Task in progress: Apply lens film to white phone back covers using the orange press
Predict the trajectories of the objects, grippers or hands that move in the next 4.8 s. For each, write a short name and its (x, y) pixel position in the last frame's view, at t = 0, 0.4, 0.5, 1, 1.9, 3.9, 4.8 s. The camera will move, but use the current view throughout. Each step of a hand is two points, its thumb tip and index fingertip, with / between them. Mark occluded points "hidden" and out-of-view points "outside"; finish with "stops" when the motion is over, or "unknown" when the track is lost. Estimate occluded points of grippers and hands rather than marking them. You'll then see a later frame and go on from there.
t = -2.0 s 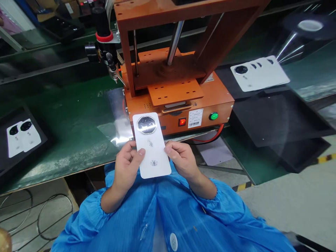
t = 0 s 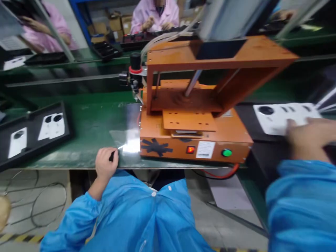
white phone back cover: (57, 125) (57, 125) (57, 125) (57, 125) (57, 125) hidden (107, 160)
clear plastic film sheet: (122, 140) (122, 140) (122, 140) (120, 149) (119, 152) (122, 147) (122, 147)
small clear lens film: hidden hidden hidden hidden hidden (121, 148) (105, 146)
left hand: (116, 151)/(117, 151) (105, 140)/(107, 140) (107, 138)/(109, 137) (120, 143)/(120, 137) (115, 142)/(117, 142) unknown

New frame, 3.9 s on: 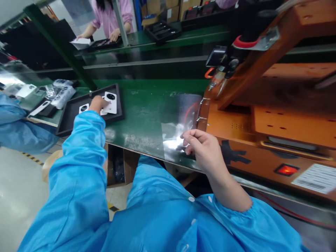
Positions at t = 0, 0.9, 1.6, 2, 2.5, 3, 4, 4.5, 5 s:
white phone back cover: hidden hidden hidden hidden hidden hidden outside (267, 160) (206, 177)
white phone back cover: hidden (151, 145) (151, 144) (151, 144) (151, 144) (151, 144) outside (307, 111) (298, 116)
small clear lens film: (182, 137) (153, 130) (150, 135) (150, 135) (150, 135) hidden hidden hidden hidden
right hand: (182, 134)/(183, 139) (156, 129)/(156, 133) (153, 131)/(154, 135) (153, 131)/(154, 134) (153, 131)/(154, 134) (156, 133)/(154, 129) outside (322, 137)/(292, 124) (286, 134)/(289, 114)

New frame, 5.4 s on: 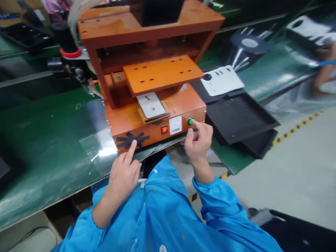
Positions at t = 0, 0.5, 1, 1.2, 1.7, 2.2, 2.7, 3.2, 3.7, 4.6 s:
white phone back cover: (143, 161) (147, 151) (159, 165) (250, 87) (209, 84) (201, 91) stops
clear plastic film sheet: (94, 148) (94, 148) (94, 148) (94, 148) (94, 148) (94, 148) (94, 148) (96, 164) (92, 168) (103, 158)
left hand: (137, 162)/(135, 169) (139, 160)/(135, 169) (149, 173)/(154, 160) (103, 166)/(96, 148) (90, 161)/(91, 161) (64, 144)/(70, 141) (94, 154)/(85, 141) (92, 156)/(88, 149) (87, 156)/(88, 155) (97, 151)/(90, 137)
right hand: (189, 129)/(189, 119) (194, 131)/(188, 120) (165, 167)/(162, 170) (225, 107)/(217, 115) (211, 67)/(213, 77) (172, 140)/(173, 135) (119, 183)/(117, 186) (92, 151)/(83, 145) (85, 155)/(86, 156) (99, 172)/(97, 175)

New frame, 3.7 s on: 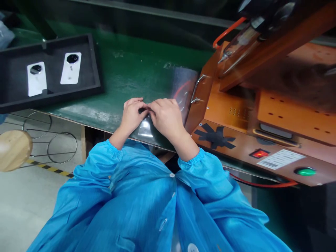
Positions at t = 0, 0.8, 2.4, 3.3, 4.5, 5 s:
white phone back cover: (71, 68) (71, 68) (59, 57) (147, 133) (150, 132) (150, 132)
clear plastic film sheet: (146, 124) (167, 123) stops
small clear lens film: hidden (175, 135) hidden (149, 110) (146, 120) (146, 120)
left hand: (146, 110)/(148, 110) (158, 113)/(159, 96) (72, 23)/(57, 35) (148, 158)/(142, 134) (153, 156)/(148, 137) (153, 156)/(148, 137)
right hand: (152, 108)/(149, 110) (179, 135)/(175, 136) (163, 149)/(160, 153) (154, 110)/(154, 115) (147, 114)/(150, 119) (146, 113)/(148, 117)

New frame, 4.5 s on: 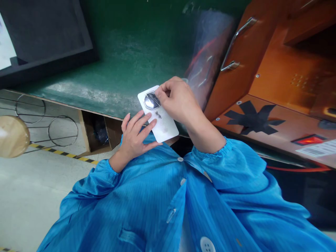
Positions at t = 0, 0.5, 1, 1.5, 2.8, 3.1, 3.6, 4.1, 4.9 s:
white phone back cover: (159, 114) (158, 114) (158, 114) (158, 114) (158, 114) (158, 114) (158, 114) (172, 138) outside
left hand: (162, 143)/(157, 121) (163, 144)/(157, 121) (163, 143)/(157, 121) (163, 143)/(157, 121) (163, 143)/(157, 121) (163, 142)/(157, 121) (162, 142)/(157, 121) (146, 107)/(149, 98) unknown
right hand: (154, 90)/(158, 97) (153, 89)/(156, 95) (161, 87)/(162, 95) (152, 88)/(158, 100) (153, 87)/(157, 95) (154, 89)/(158, 95) (174, 94)/(166, 92) (194, 160)/(183, 149) outside

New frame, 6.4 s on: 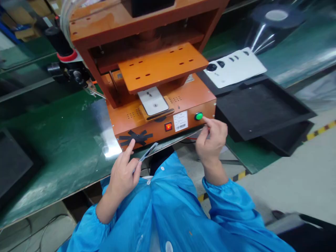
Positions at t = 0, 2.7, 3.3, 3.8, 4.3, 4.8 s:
clear plastic film sheet: (97, 154) (97, 154) (105, 202) (92, 190) (87, 185) (91, 194)
left hand: (137, 163)/(139, 165) (87, 154)/(94, 153) (94, 188)/(113, 177) (93, 167)/(98, 165) (98, 178)/(105, 173) (102, 200)/(107, 194)

